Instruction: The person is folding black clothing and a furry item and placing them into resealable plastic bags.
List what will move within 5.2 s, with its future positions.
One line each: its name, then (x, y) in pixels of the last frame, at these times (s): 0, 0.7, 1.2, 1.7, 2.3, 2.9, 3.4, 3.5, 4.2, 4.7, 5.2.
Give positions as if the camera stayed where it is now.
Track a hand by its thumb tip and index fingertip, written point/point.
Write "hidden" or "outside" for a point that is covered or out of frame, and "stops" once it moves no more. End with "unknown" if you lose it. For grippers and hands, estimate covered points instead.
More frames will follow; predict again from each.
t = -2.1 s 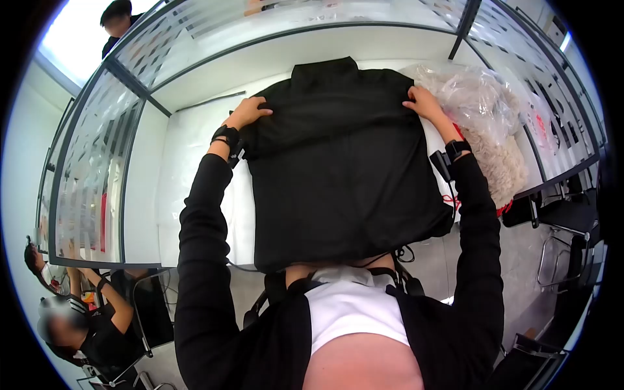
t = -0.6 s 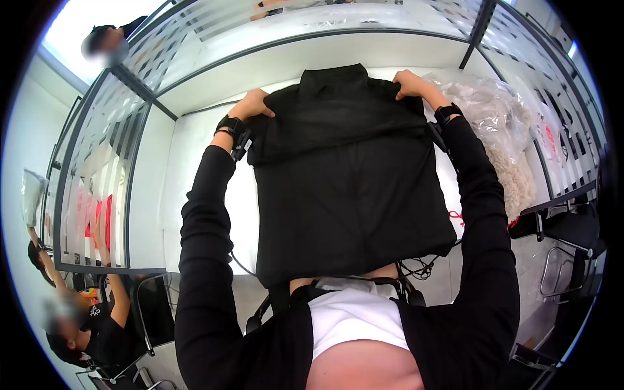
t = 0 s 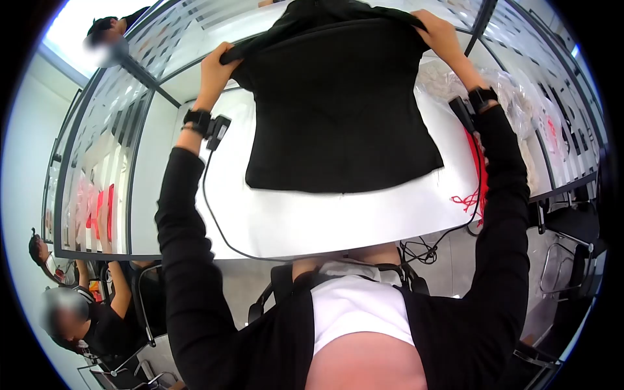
black shirt: (339, 102) (332, 132) (329, 136) (332, 124) (334, 125) (346, 150) (384, 135) (380, 135) (366, 135) (379, 143) (379, 143)
clear plastic bag with black zipper: (222, 151) (222, 151) (222, 151) (222, 151) (222, 151) (222, 151) (222, 151) (222, 151) (215, 160) (243, 156) (243, 154)
left hand: (240, 63)/(236, 56) (262, 155)/(268, 143) (248, 147)/(246, 131) (251, 118)/(246, 127) (257, 115)/(259, 101) (290, 87)/(289, 82) (348, 113)/(348, 99) (327, 135)/(328, 119) (231, 193)/(237, 173) (229, 185)/(222, 169) (268, 196)/(270, 188)
right hand: (417, 31)/(412, 20) (396, 151)/(387, 133) (369, 166)/(370, 157) (269, 188)/(255, 176) (267, 166)/(254, 161) (335, 132)/(338, 118) (429, 123)/(433, 114) (420, 119)/(422, 106) (383, 147)/(381, 118) (394, 156)/(394, 126) (398, 156)/(398, 129)

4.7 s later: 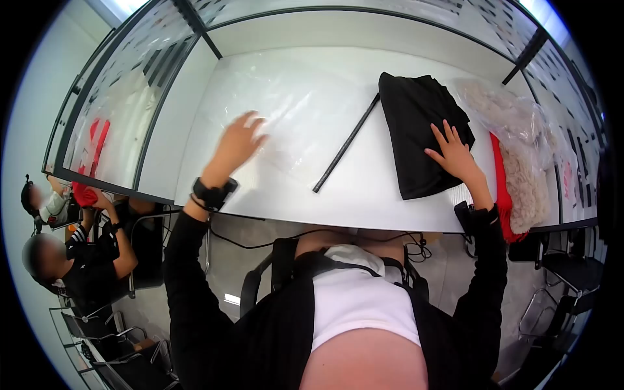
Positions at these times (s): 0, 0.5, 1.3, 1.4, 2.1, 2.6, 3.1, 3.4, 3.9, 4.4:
black shirt: (423, 133) (423, 133) (423, 133) (429, 127) (411, 144) (342, 130) (299, 148) (287, 167) (284, 163) (290, 146)
clear plastic bag with black zipper: (288, 112) (293, 108) (280, 108) (279, 107) (321, 106) (285, 110) (285, 110) (314, 88) (361, 108) (394, 120)
left hand: (264, 139)/(260, 122) (303, 159)/(307, 150) (305, 173)/(303, 142) (307, 168)/(310, 141) (367, 129)/(369, 116) (328, 128)/(346, 128) (291, 163)/(305, 157) (270, 189)/(282, 182) (258, 188)/(269, 180) (265, 206)/(271, 208)
right hand: (429, 152)/(434, 125) (433, 152)/(437, 127) (392, 140)/(385, 108) (396, 133)/(384, 108) (384, 117)/(380, 97) (310, 87)/(323, 77) (298, 80)/(303, 61) (340, 106)/(330, 94) (376, 130)/(372, 107) (399, 134)/(399, 113)

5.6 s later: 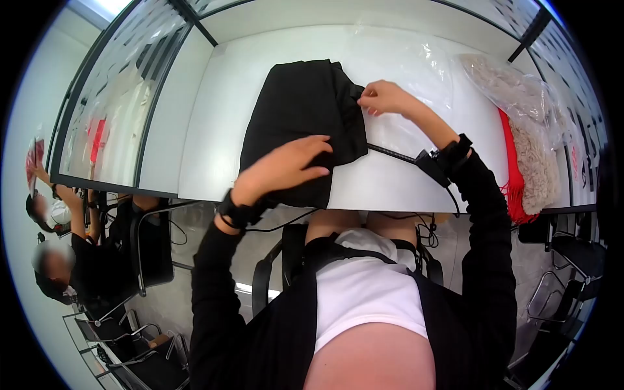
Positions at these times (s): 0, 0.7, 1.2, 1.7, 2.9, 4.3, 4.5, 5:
black shirt: (302, 122) (300, 132) (307, 132) (290, 142) (287, 136) (283, 138) (284, 138) (305, 149)
clear plastic bag with black zipper: (405, 88) (405, 88) (405, 88) (405, 88) (430, 97) (415, 87) stops
left hand: (323, 165)/(326, 147) (283, 70)/(282, 71) (279, 65)/(278, 57) (219, 101)/(223, 94) (276, 177)/(281, 132) (239, 162)/(223, 132) (319, 223)/(330, 174) (316, 218)/(331, 200)
right hand: (357, 100)/(365, 104) (317, 78)/(324, 70) (313, 53)/(315, 59) (237, 82)/(239, 84) (406, 101)/(401, 91) (378, 140)/(356, 121) (376, 131)/(357, 120) (423, 160)/(399, 147)

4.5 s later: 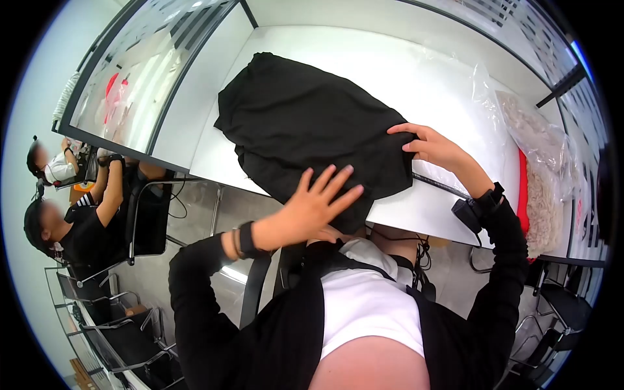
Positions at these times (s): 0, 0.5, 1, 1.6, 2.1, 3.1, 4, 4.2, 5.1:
black shirt: (317, 136) (340, 153) (303, 135) (312, 126) (333, 140) (379, 52) (348, 147) (345, 144) (339, 130)
left hand: (333, 228)/(356, 182) (334, 223)/(353, 209) (249, 137)/(245, 132) (326, 201)/(327, 154) (326, 141)/(328, 110) (320, 1)/outside (308, 137)/(309, 116) (306, 130)/(303, 112) (312, 145)/(348, 136)
right hand: (407, 149)/(390, 134) (448, 187)/(428, 171) (326, 64)/(327, 51) (360, 119)/(368, 114) (373, 128)/(368, 121) (415, 24)/(408, 6) (388, 126)/(387, 112) (375, 129)/(373, 108) (364, 178)/(360, 157)

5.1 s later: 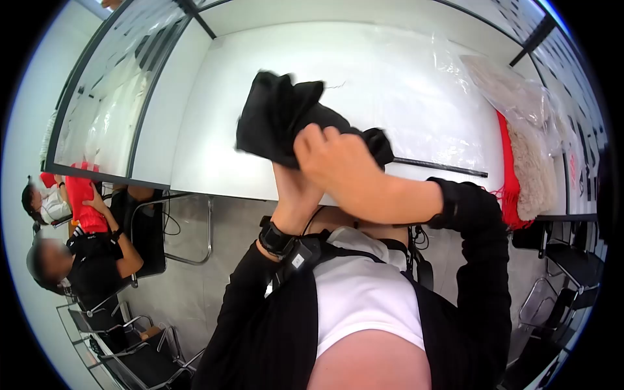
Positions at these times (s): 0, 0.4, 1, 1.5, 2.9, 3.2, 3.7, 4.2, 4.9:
black shirt: (293, 122) (318, 150) (290, 180) (288, 189) (289, 195) (295, 198) (315, 193) (318, 186) (313, 169)
clear plastic bag with black zipper: (427, 99) (427, 99) (430, 104) (427, 101) (393, 60) (383, 84) (382, 87) (384, 99) (376, 101)
left hand: (269, 142)/(306, 127) (285, 170)/(316, 159) (298, 218)/(290, 195) (291, 228)/(289, 207) (286, 232)/(285, 210) (287, 232)/(286, 210) (303, 228)/(306, 202) (320, 214)/(325, 183) (324, 206)/(322, 176)
right hand: (324, 164)/(315, 144) (338, 235)/(321, 216) (419, 166)/(420, 160) (432, 160)/(426, 150) (405, 114)/(375, 95) (384, 131)/(354, 110) (379, 135)/(350, 104) (369, 155)/(341, 129) (388, 177)/(389, 170)

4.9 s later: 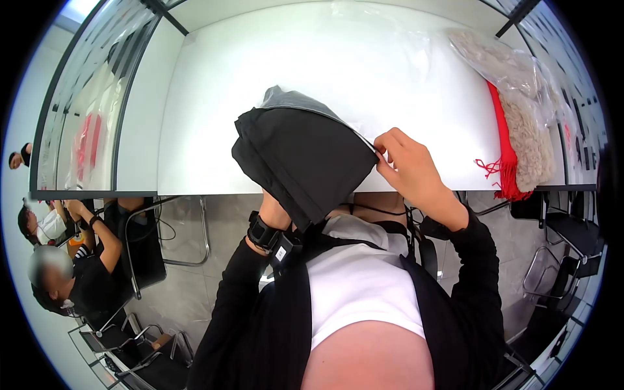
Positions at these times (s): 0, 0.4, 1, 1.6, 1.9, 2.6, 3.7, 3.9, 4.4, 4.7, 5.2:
black shirt: (300, 156) (300, 154) (299, 154) (298, 141) (298, 132) (306, 123) (314, 103) (329, 84) (330, 85) (328, 82) (322, 78)
clear plastic bag with black zipper: (361, 78) (358, 75) (353, 76) (362, 67) (363, 65) (366, 86) (361, 73) (351, 64) (341, 58) (334, 67) (335, 63)
left hand: (316, 194)/(311, 163) (311, 178)/(316, 152) (265, 154)/(296, 144) (280, 170)/(296, 141) (310, 165)/(303, 132) (323, 162)/(323, 139) (300, 107)/(314, 104) (322, 114)/(326, 101) (310, 86)/(320, 78) (325, 87)/(328, 79) (330, 126)/(333, 109)
right hand: (381, 158)/(381, 149) (377, 166)/(359, 158) (373, 161)/(361, 148) (364, 153)/(351, 136) (366, 150)/(357, 135) (342, 170)/(328, 149) (320, 112)/(318, 105) (326, 125)/(316, 110) (392, 117)/(391, 102) (378, 145)/(379, 130) (356, 94)/(357, 84)

